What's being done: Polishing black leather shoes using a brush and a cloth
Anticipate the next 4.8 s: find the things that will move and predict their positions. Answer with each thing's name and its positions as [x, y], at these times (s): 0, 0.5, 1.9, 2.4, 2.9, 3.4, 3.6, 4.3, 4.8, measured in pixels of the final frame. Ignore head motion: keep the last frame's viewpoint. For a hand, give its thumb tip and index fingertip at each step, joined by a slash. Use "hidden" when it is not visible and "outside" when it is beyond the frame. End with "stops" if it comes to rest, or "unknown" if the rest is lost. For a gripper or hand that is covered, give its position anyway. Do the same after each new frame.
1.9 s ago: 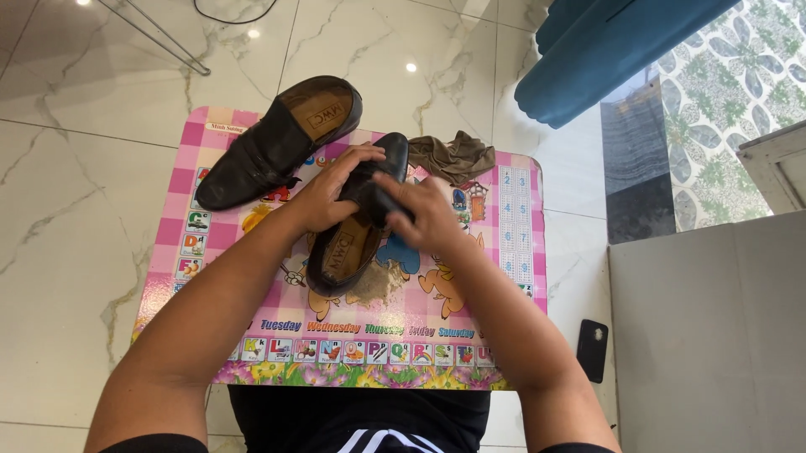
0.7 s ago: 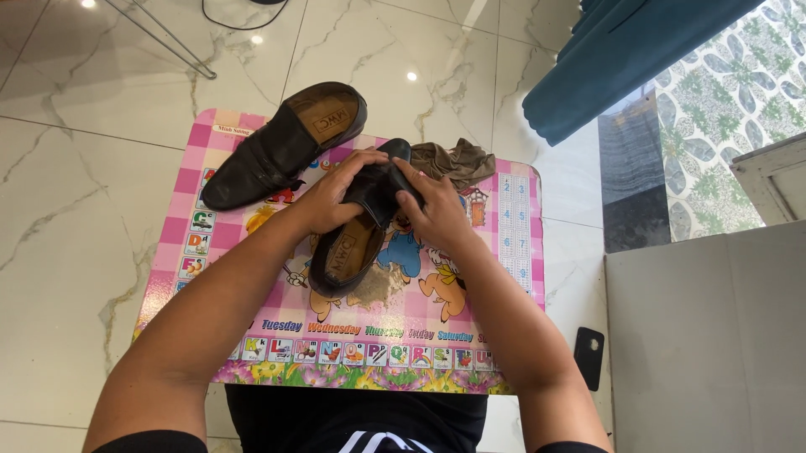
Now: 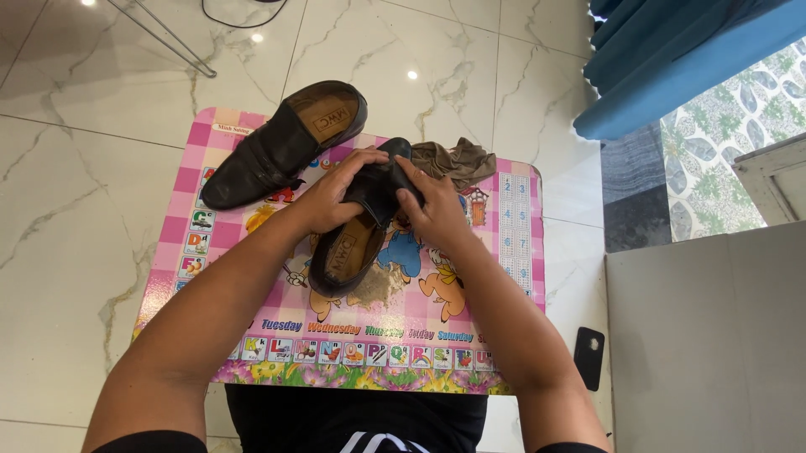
black shoe brush: [402, 182] [388, 215] [388, 213] [401, 182] [385, 220] [402, 186] [382, 227] [383, 217] [391, 205]
right hand: [399, 201]/[391, 165] [389, 226]/[379, 181] [388, 226]/[378, 179] [396, 201]/[390, 161] [383, 237]/[375, 188] [396, 205]/[389, 165] [381, 242]/[372, 192] [383, 231]/[374, 186] [391, 219]/[380, 176]

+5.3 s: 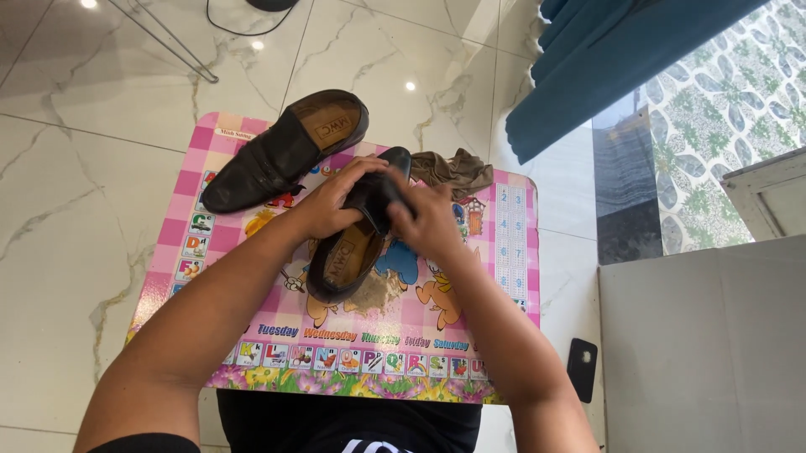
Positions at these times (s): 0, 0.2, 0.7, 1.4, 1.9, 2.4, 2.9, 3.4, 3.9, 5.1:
black shoe brush: [394, 198] [387, 217] [393, 201] [395, 202] [388, 219] [402, 192] [382, 232] [391, 210] [401, 196] [383, 232]
right hand: [387, 215]/[383, 173] [388, 234]/[379, 189] [389, 220]/[381, 176] [390, 221]/[383, 179] [390, 235]/[379, 191] [398, 210]/[393, 172] [381, 249]/[372, 199] [394, 224]/[384, 183] [394, 215]/[388, 176] [381, 247]/[375, 200]

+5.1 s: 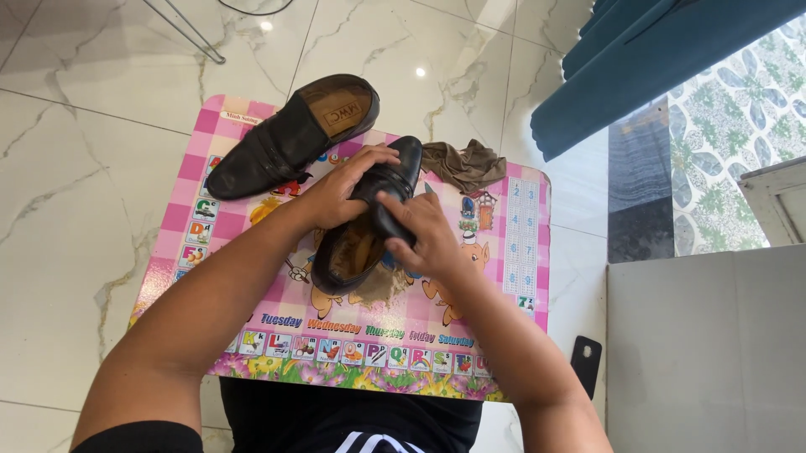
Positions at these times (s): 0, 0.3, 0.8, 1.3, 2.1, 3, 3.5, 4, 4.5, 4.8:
black shoe brush: [392, 223] [396, 201] [390, 229] [408, 190] [410, 187] [398, 201] [390, 224] [403, 202] [404, 200] [409, 185]
right hand: [389, 238]/[384, 189] [393, 219]/[391, 172] [393, 247]/[379, 196] [407, 209]/[399, 166] [406, 208]/[400, 165] [394, 220]/[392, 171] [389, 242]/[382, 190] [400, 222]/[393, 175] [399, 219]/[393, 175] [404, 208]/[400, 166]

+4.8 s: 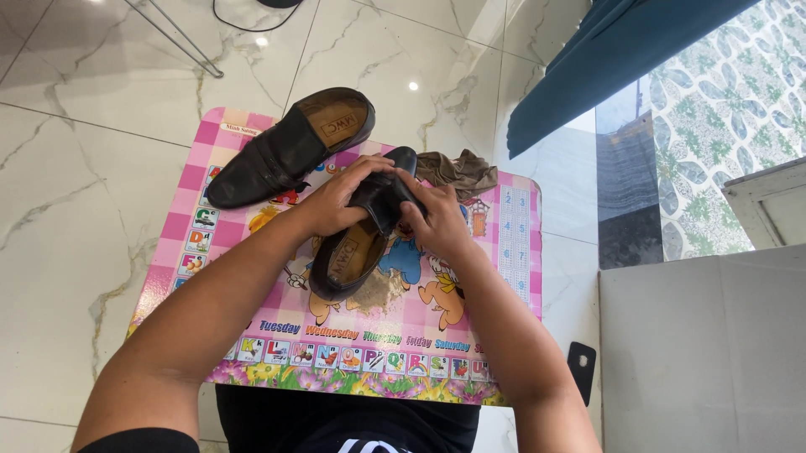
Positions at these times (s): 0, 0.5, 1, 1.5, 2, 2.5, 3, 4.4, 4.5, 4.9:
black shoe brush: [404, 194] [390, 220] [395, 218] [406, 194] [392, 222] [398, 212] [404, 197] [398, 211] [391, 222] [392, 220]
right hand: [400, 216]/[395, 175] [388, 239]/[384, 191] [393, 236]/[385, 187] [403, 214]/[396, 173] [389, 235]/[384, 190] [397, 224]/[388, 182] [396, 218]/[394, 174] [392, 229]/[391, 183] [385, 239]/[383, 191] [387, 235]/[384, 186]

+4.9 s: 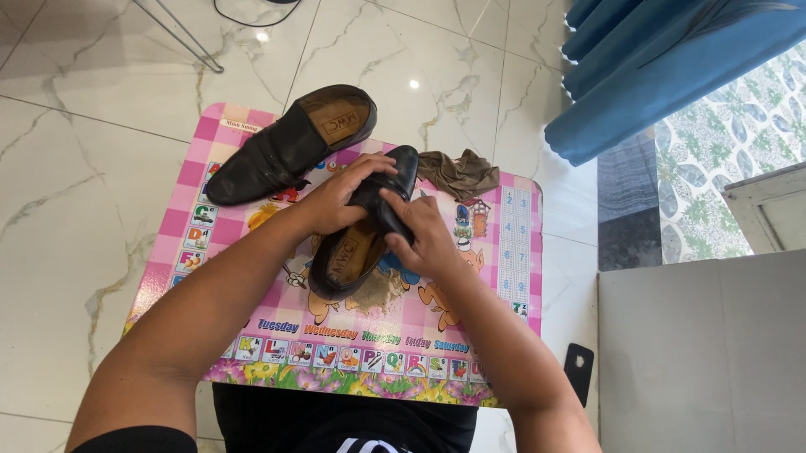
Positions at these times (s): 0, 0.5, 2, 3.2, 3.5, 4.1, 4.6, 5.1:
black shoe brush: [393, 220] [401, 209] [402, 204] [409, 193] [408, 197] [395, 222] [405, 200] [398, 213]
right hand: [387, 235]/[385, 186] [398, 225]/[393, 181] [402, 222]/[394, 179] [403, 213]/[400, 171] [402, 220]/[397, 177] [395, 238]/[386, 190] [400, 222]/[395, 178] [394, 231]/[391, 183]

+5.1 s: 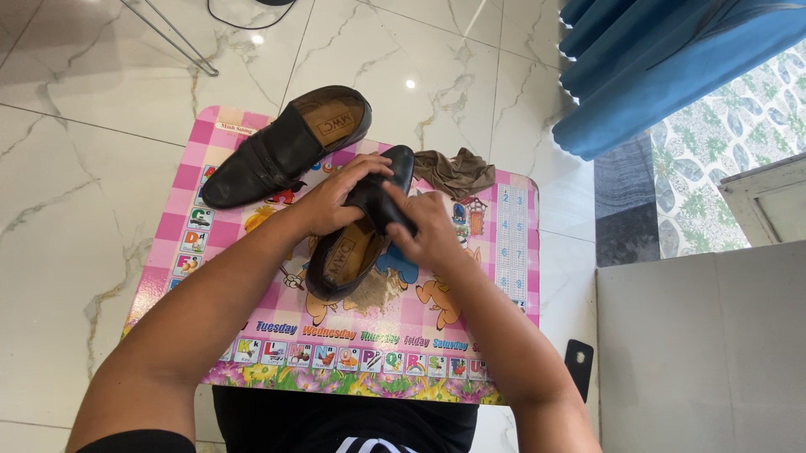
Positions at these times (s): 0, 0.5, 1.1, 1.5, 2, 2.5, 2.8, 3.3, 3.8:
black shoe brush: [393, 213] [383, 233] [403, 194] [402, 196] [386, 227] [397, 212] [386, 227] [403, 195] [393, 206]
right hand: [389, 231]/[385, 183] [378, 250]/[374, 200] [395, 216]/[394, 172] [393, 217]/[391, 173] [382, 243]/[378, 193] [394, 227]/[388, 182] [384, 245]/[378, 194] [397, 215]/[392, 173] [386, 226]/[385, 179]

